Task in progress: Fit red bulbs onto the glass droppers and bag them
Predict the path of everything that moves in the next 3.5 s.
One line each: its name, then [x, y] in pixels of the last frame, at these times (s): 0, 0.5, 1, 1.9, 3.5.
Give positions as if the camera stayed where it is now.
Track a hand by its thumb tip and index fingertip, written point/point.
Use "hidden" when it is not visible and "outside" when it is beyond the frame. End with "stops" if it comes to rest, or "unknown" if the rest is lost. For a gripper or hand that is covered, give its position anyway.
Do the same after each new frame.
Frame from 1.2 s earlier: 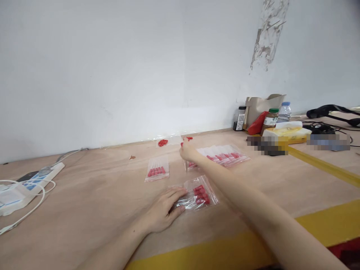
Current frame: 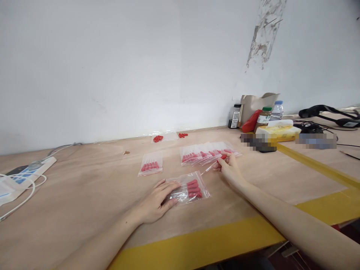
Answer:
clear zip bag of red-bulb droppers: [188, 188] [188, 188] [187, 188] [188, 189] [123, 162]
glass dropper with red bulb: [214, 164] [199, 176] [190, 181] [186, 181] hidden
left hand: [177, 200]/[183, 186] [177, 201]/[183, 184] [177, 200]/[183, 184] [168, 184]/[172, 172] [120, 163]/[123, 161]
right hand: [217, 158]/[222, 154] [203, 175]/[207, 173] [198, 181]/[196, 177] [195, 171]/[197, 174] [154, 167]/[151, 162]

